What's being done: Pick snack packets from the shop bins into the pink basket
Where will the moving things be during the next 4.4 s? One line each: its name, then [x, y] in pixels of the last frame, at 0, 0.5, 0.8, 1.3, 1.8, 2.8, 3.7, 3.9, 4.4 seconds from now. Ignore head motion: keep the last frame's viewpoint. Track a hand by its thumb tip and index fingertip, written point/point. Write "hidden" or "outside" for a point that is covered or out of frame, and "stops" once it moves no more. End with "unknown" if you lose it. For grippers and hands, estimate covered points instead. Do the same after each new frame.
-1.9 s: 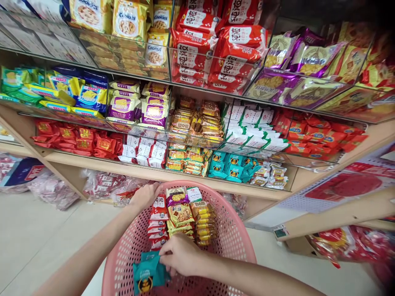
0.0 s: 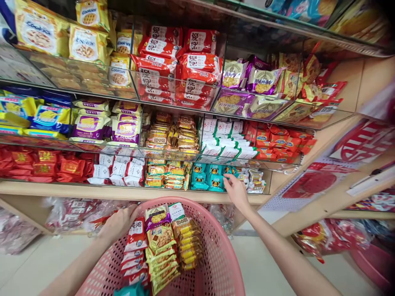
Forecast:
pink plastic basket: [164, 259] [163, 259] [163, 259] [164, 257] [164, 257] [163, 257] [162, 260] [162, 266] [166, 280]
teal snack packet: [131, 291] [131, 289] [131, 289] [133, 288] [133, 287] [131, 287] [130, 294] outside outside
teal snack packet: hidden hidden hidden [215, 172] [215, 171] [213, 171] [201, 172] [199, 175] [146, 242]
right hand: [224, 179]/[222, 176] [222, 172]/[222, 168] [220, 172]/[217, 171] [213, 170]/[217, 171] [212, 173]/[223, 172] [209, 167]/[218, 168] [196, 172]/[204, 171] [195, 175]/[203, 174] [150, 244]/[162, 225]

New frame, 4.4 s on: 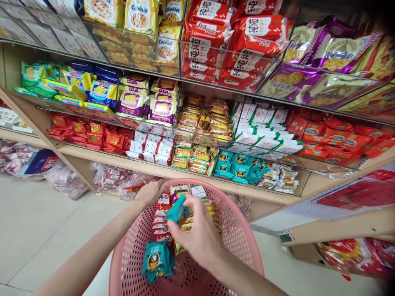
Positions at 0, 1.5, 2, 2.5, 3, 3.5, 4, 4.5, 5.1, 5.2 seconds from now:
pink plastic basket: [185, 245] [187, 246] [187, 246] [182, 240] [184, 228] [183, 229] [183, 232] [184, 235] [188, 245] [188, 244]
teal snack packet: [177, 210] [149, 264] [149, 264] [156, 249] [159, 241] [159, 242] [158, 245] [158, 247] [158, 249] [156, 251]
teal snack packet: hidden hidden hidden hidden hidden hidden [242, 166] [243, 167] [179, 219] [170, 230]
right hand: [181, 213]/[191, 199] [150, 284]/[152, 251] [139, 277]/[151, 248] [143, 276]/[159, 231] [242, 176]/[241, 166] [242, 172]/[240, 162] [242, 172]/[240, 162] [243, 172]/[242, 168] [186, 220]/[183, 211] [171, 239]/[168, 226]

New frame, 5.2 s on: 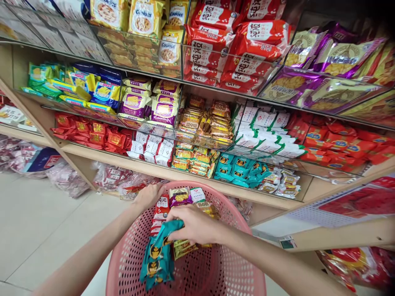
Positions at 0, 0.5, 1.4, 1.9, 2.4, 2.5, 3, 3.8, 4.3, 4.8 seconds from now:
pink plastic basket: [186, 247] [183, 245] [183, 245] [180, 241] [183, 234] stops
teal snack packet: [168, 231] [157, 246] [154, 246] [157, 243] stops
right hand: [169, 241]/[167, 227] [154, 253]/[155, 236] [151, 259]/[160, 236] [172, 221]/[173, 209] [230, 166]/[228, 157] [228, 165]/[227, 155] [225, 163]/[226, 153] [227, 163]/[226, 153] [229, 163]/[226, 153] [231, 165]/[225, 157]

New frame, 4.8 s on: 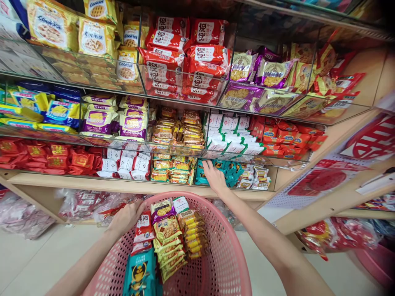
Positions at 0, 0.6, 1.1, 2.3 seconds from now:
pink plastic basket: [169, 256] [171, 262] [171, 268] [173, 262]
teal snack packet: [210, 169] [214, 173] [154, 235] [137, 269]
right hand: [210, 170]/[204, 163] [214, 178]/[206, 168] [155, 244]/[153, 232] [140, 264]/[136, 253]

